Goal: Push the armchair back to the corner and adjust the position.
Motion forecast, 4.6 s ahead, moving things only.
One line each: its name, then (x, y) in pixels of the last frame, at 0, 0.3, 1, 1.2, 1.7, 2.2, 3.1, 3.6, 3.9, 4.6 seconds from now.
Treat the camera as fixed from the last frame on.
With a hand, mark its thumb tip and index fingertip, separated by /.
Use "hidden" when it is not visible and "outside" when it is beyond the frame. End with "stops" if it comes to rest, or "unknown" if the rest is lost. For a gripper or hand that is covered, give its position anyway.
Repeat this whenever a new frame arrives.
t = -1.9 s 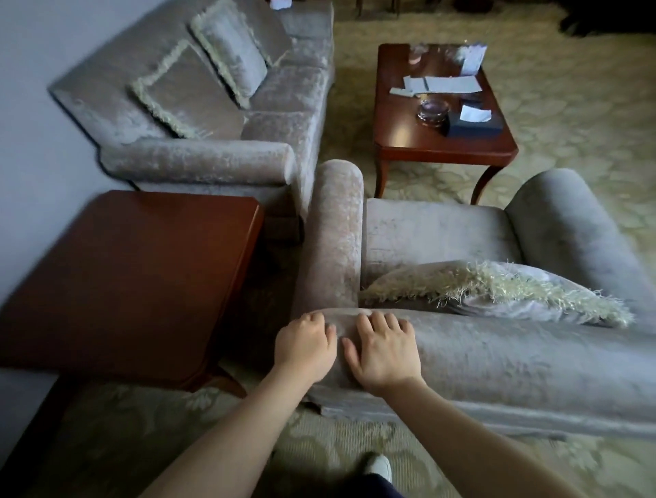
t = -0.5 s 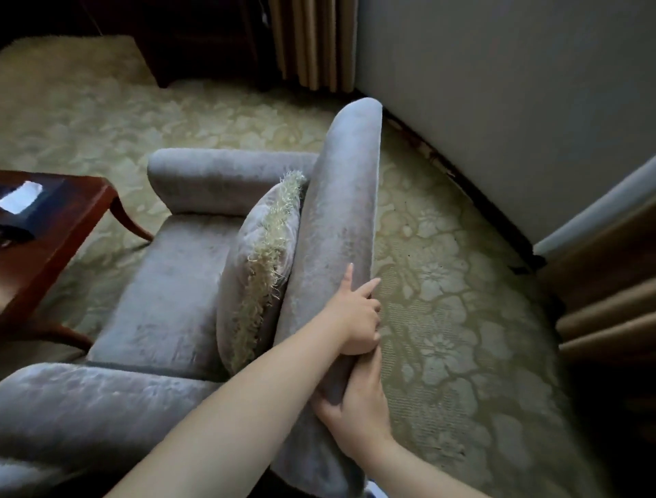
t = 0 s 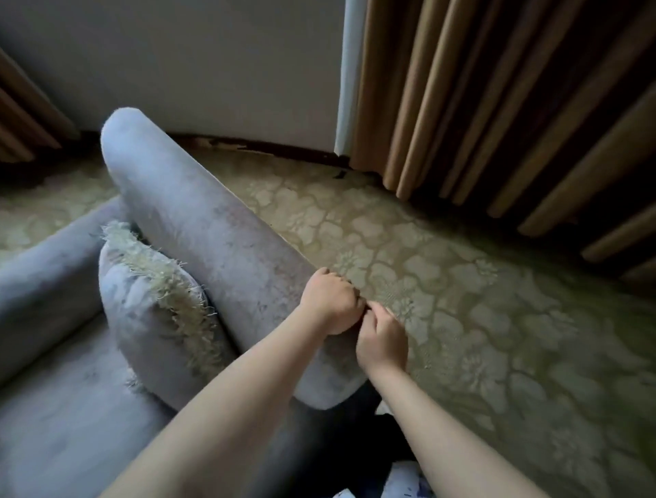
grey velvet armchair: (154, 334) (156, 326) (169, 342) (179, 354) (187, 375) (187, 375) (187, 375) (187, 375) (187, 375) (184, 387)
left hand: (365, 289)/(350, 300) (362, 291)/(348, 300) (347, 268)/(335, 263) (284, 240)/(231, 222) (237, 234)/(188, 254) (226, 231)/(186, 256) (120, 157)/(108, 186) (120, 165)/(115, 200) (144, 176)/(186, 172) (149, 148)/(180, 142)
right hand: (367, 311)/(361, 307) (372, 301)/(367, 316) (368, 326)/(368, 334) (360, 322)/(365, 327) (262, 223)/(262, 216) (144, 192)/(133, 189) (78, 152)/(69, 162) (85, 173)/(77, 188) (62, 149)/(58, 165) (156, 129)/(169, 134)

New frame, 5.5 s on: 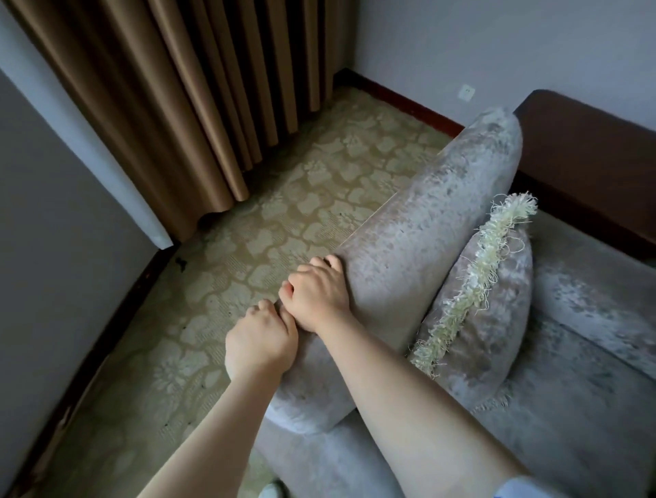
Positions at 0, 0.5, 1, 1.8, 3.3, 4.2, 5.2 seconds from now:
grey velvet armchair: (466, 329) (457, 351) (445, 337) (442, 347) (474, 338) (477, 343) (464, 401)
left hand: (278, 305)/(269, 321) (357, 380)/(352, 345) outside outside (287, 306)/(268, 316) (288, 316)/(271, 309) (380, 181)/(383, 172)
right hand: (286, 279)/(294, 286) (377, 360)/(392, 335) outside outside (286, 275)/(302, 278) (287, 281)/(296, 282) (312, 261)/(370, 273)

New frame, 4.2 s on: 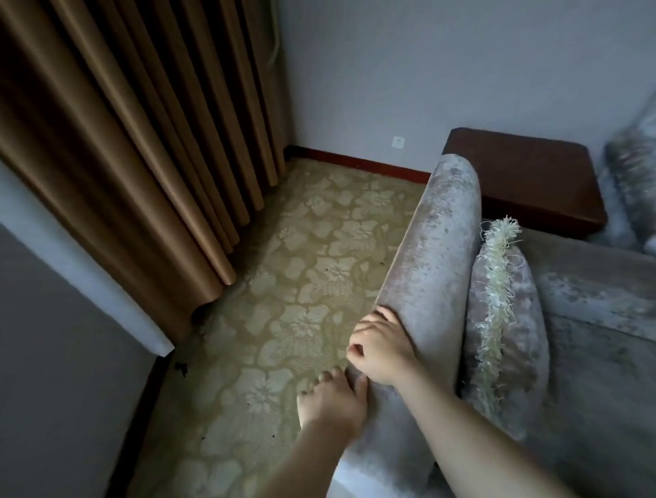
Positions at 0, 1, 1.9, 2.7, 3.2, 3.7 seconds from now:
grey velvet armchair: (502, 349) (515, 411) (515, 411) (511, 337) (525, 307) (501, 322)
left hand: (359, 375)/(334, 375) (391, 233)/(387, 225) (456, 170)/(461, 165) (465, 166)/(462, 167) (471, 169)/(469, 168) (484, 169)/(482, 175)
right hand: (346, 342)/(348, 341) (358, 317)/(410, 312) (430, 266)/(443, 312) (464, 169)/(458, 175) (468, 172)/(460, 171) (499, 194)/(495, 204)

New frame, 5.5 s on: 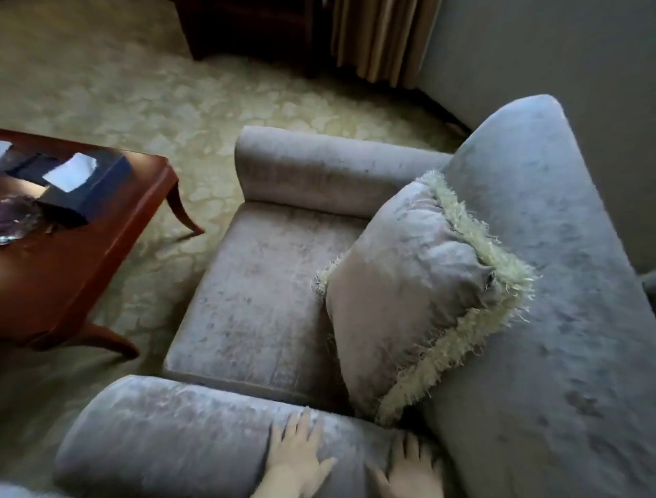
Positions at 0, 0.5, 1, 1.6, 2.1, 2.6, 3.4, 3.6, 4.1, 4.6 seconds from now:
grey velvet armchair: (369, 308) (351, 334) (353, 345) (330, 339) (286, 344) (294, 346) (347, 345) (347, 342) (354, 345) (324, 348)
left hand: (332, 458)/(320, 414) (367, 427)/(352, 422) (374, 433)/(355, 427) (289, 410)/(275, 405) (102, 380)/(99, 397) (101, 397)/(103, 412) (393, 448)/(380, 449) (386, 450)/(378, 452) (342, 455)/(336, 435) (142, 411)/(106, 398)
right hand: (365, 443)/(394, 419) (385, 427)/(397, 429) (386, 431)/(401, 447) (314, 421)/(322, 422) (116, 376)/(120, 374) (117, 392)/(123, 401) (401, 442)/(406, 455) (397, 443)/(407, 456) (364, 460)/(367, 452) (143, 415)/(162, 417)

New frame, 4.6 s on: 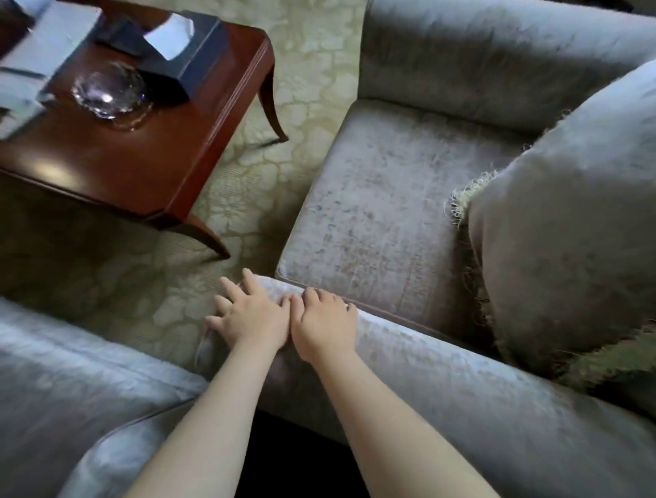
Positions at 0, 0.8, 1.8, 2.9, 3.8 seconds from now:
grey velvet armchair: (461, 262) (562, 222) stops
left hand: (284, 292)/(244, 274) (541, 245)/(477, 196) outside outside outside
right hand: (294, 294)/(304, 302) (582, 253)/(587, 256) outside outside outside

